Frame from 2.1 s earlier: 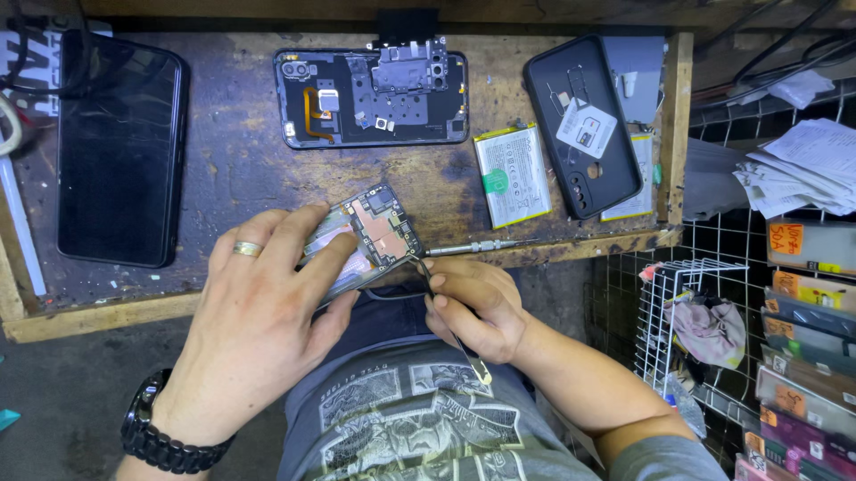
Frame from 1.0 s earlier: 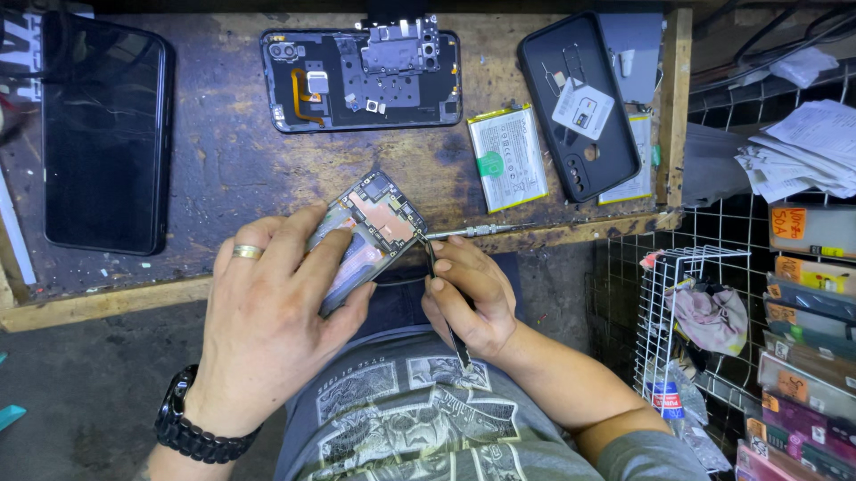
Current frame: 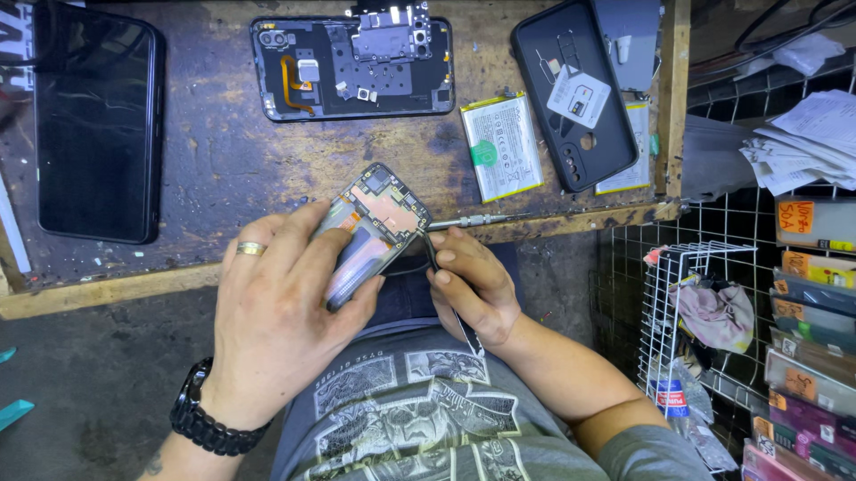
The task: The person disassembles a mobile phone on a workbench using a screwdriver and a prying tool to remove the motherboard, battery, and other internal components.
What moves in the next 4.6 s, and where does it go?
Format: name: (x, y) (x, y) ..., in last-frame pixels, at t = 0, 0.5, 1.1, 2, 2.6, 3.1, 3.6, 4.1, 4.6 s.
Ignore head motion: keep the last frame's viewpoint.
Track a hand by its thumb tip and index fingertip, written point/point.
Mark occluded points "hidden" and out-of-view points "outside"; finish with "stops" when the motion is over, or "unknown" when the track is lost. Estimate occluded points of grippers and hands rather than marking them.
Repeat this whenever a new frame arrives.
opened phone chassis: (356, 242) (359, 233) (357, 229) (362, 223) stops
curved metal tweezers: (451, 291) (463, 320) (453, 310) (436, 307) (431, 296) (435, 297) (435, 293) (434, 293) (439, 287)
left hand: (369, 283)/(345, 230) (372, 279)/(354, 233) (366, 277)/(384, 226) (370, 276)/(386, 238) (367, 281)/(389, 232) (367, 279)/(392, 228) stops
right hand: (429, 271)/(437, 276) (436, 301)/(448, 306) (429, 295)/(436, 289) (415, 281)/(416, 283) (411, 280)/(412, 282) (418, 273)/(415, 278) (416, 282)/(415, 279) (418, 274)/(418, 277) (419, 272)/(421, 267)

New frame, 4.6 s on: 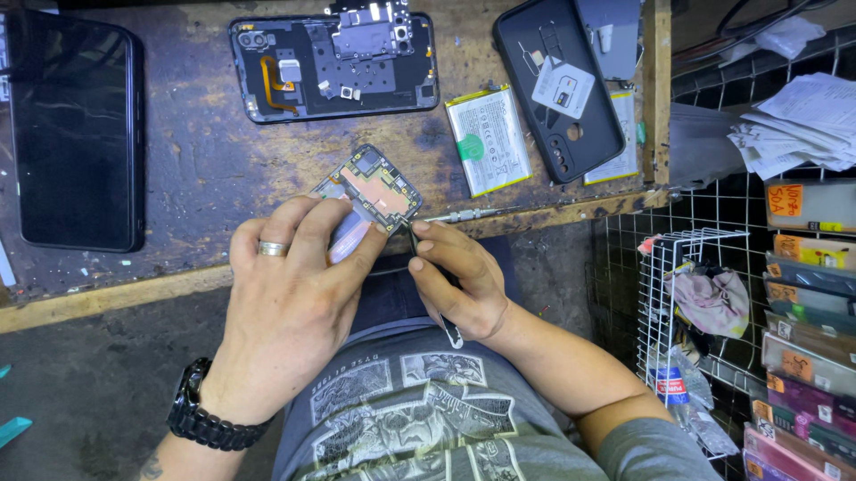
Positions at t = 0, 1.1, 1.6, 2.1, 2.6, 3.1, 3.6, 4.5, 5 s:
opened phone chassis: (346, 218) (347, 215) (350, 216) (348, 218) (344, 212) (341, 217) (334, 223) (327, 225) (327, 225)
phone motherboard with copper shield: (380, 187) (379, 185) (383, 187) (383, 189) (380, 184) (378, 192) (375, 200) stops
curved metal tweezers: (431, 283) (432, 282) (433, 284) (434, 287) (535, 201) (530, 197) stops
silver precision screwdriver: (457, 215) (457, 215) (457, 215) (457, 215) (457, 215) (457, 215) (419, 233) (408, 177) (393, 182)
left hand: (352, 279)/(383, 223) (352, 279)/(383, 225) (352, 280)/(386, 224) (355, 279)/(383, 227) (344, 272)/(381, 220) (336, 280)/(373, 230) (333, 283)/(366, 239) (325, 285)/(362, 243) (330, 284)/(360, 246)
right hand: (410, 270)/(411, 264) (412, 276)/(411, 268) (412, 270)/(413, 267) (415, 270)/(415, 266) (516, 213)/(550, 180) (474, 233)/(442, 200) (457, 235)/(435, 206) (444, 164)/(454, 123) (425, 168)/(432, 131)

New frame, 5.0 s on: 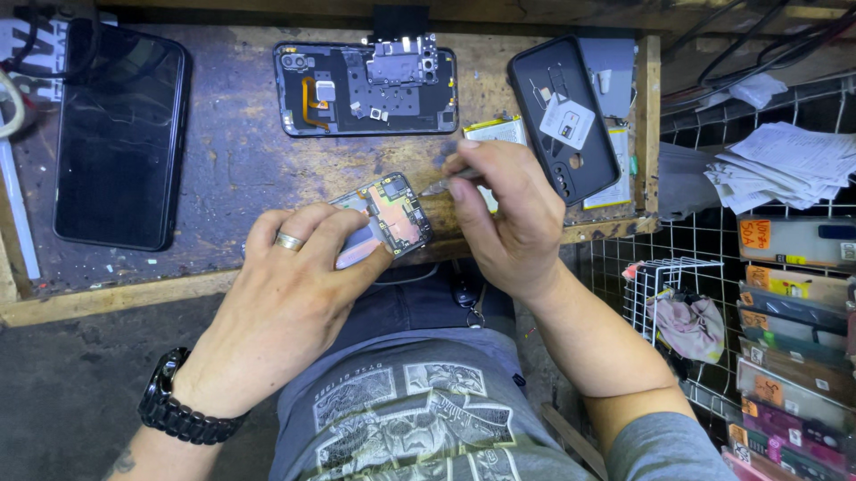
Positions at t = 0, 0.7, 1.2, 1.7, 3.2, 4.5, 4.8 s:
silver precision screwdriver: (455, 180) (437, 172) (432, 178) (436, 176) (452, 178) (465, 179) (513, 109)
right hand: (451, 182)/(463, 148) (428, 174)/(433, 140) (431, 183)/(428, 140) (430, 182)/(425, 147) (444, 193)/(468, 137) (466, 192)/(499, 139) (488, 118)/(524, 86)

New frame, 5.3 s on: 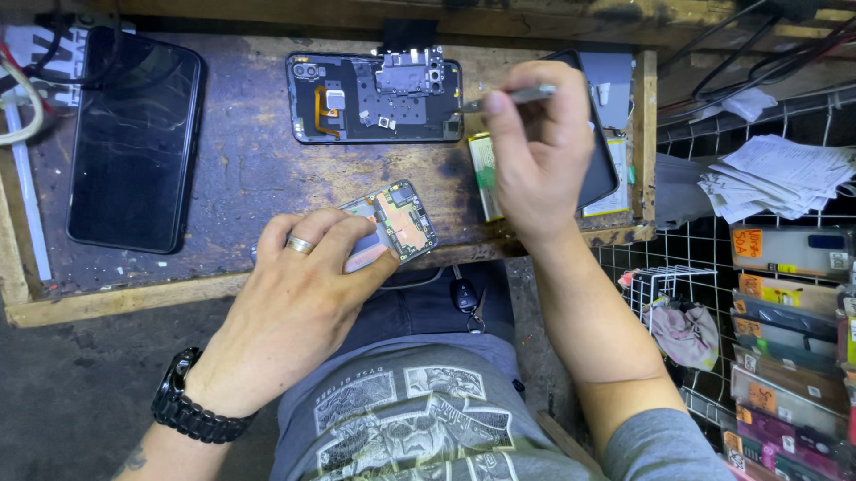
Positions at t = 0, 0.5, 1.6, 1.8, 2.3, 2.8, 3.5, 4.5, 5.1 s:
opened phone chassis: (362, 237) (360, 237) (361, 237) (361, 237) (363, 234) (366, 234) (357, 188) stops
phone motherboard with copper shield: (404, 220) (403, 220) (401, 215) (403, 216) (450, 199) (449, 202) (510, 171) (442, 210) (435, 201)
silver precision screwdriver: (512, 98) (458, 212) (407, 288) (413, 286) (470, 258) (457, 267) (592, 212) (523, 202) (513, 214)
left hand: (360, 291)/(396, 255) (360, 292)/(394, 254) (360, 291)/(392, 250) (361, 292)/(392, 251) (360, 292)/(397, 251) (362, 299)/(346, 202) (350, 240)/(349, 161) (415, 214)/(417, 196) (393, 234)/(390, 172)
right hand: (494, 94)/(510, 92) (444, 223)/(439, 192) (416, 272)/(407, 251) (424, 267)/(416, 249) (468, 226)/(472, 215) (458, 244)/(458, 227) (557, 194)/(553, 186) (489, 205)/(478, 202) (474, 219)/(468, 204)

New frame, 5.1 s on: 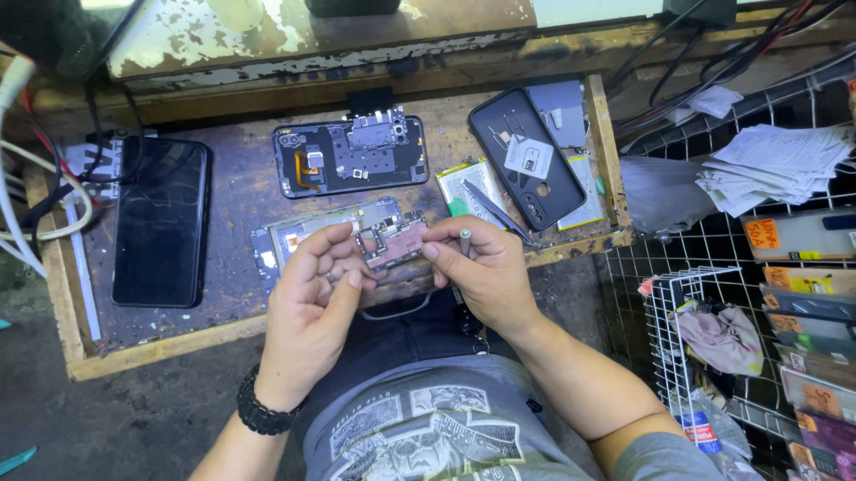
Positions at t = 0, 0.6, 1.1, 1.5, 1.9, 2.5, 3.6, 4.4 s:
phone motherboard with copper shield: (393, 242) (384, 245) (385, 243) (385, 244) (387, 246) (391, 250) (390, 260) (373, 258)
silver precision screwdriver: (465, 243) (429, 250) (419, 240) (419, 239) (425, 242) (437, 240) (443, 250) (445, 243)
left hand: (359, 274)/(351, 224) (373, 268)/(363, 245) (380, 270)/(369, 247) (381, 269)/(370, 241) (380, 254)/(383, 258) (376, 249)/(378, 257) (366, 294)/(349, 253) (349, 291)/(325, 247)
right hand: (432, 252)/(425, 240) (396, 255)/(405, 219) (393, 247)/(397, 223) (393, 250)/(397, 228) (404, 257)/(397, 236) (411, 252)/(400, 224) (421, 266)/(410, 239) (422, 259)/(403, 226)

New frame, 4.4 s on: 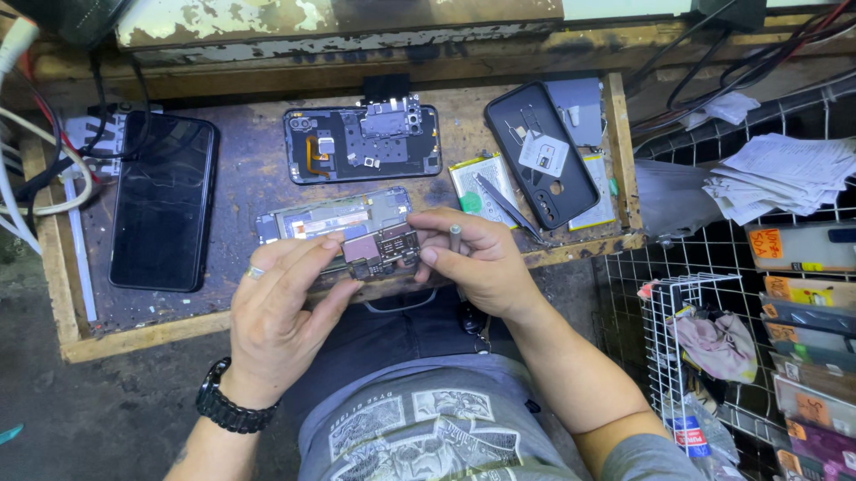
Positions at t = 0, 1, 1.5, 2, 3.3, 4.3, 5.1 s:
silver precision screwdriver: (455, 239) (432, 237) (438, 233) (435, 244) (439, 254) (438, 253) (442, 245)
left hand: (356, 284)/(335, 239) (342, 260)/(336, 242) (359, 287)/(338, 216) (359, 284)/(347, 230) (367, 291)/(347, 244) (361, 291)/(344, 238) (353, 278)/(336, 229)
right hand: (430, 255)/(413, 220) (410, 248)/(407, 246) (416, 245)/(408, 222) (401, 258)/(410, 229) (409, 279)/(402, 225) (408, 280)/(402, 223) (415, 251)/(410, 245)

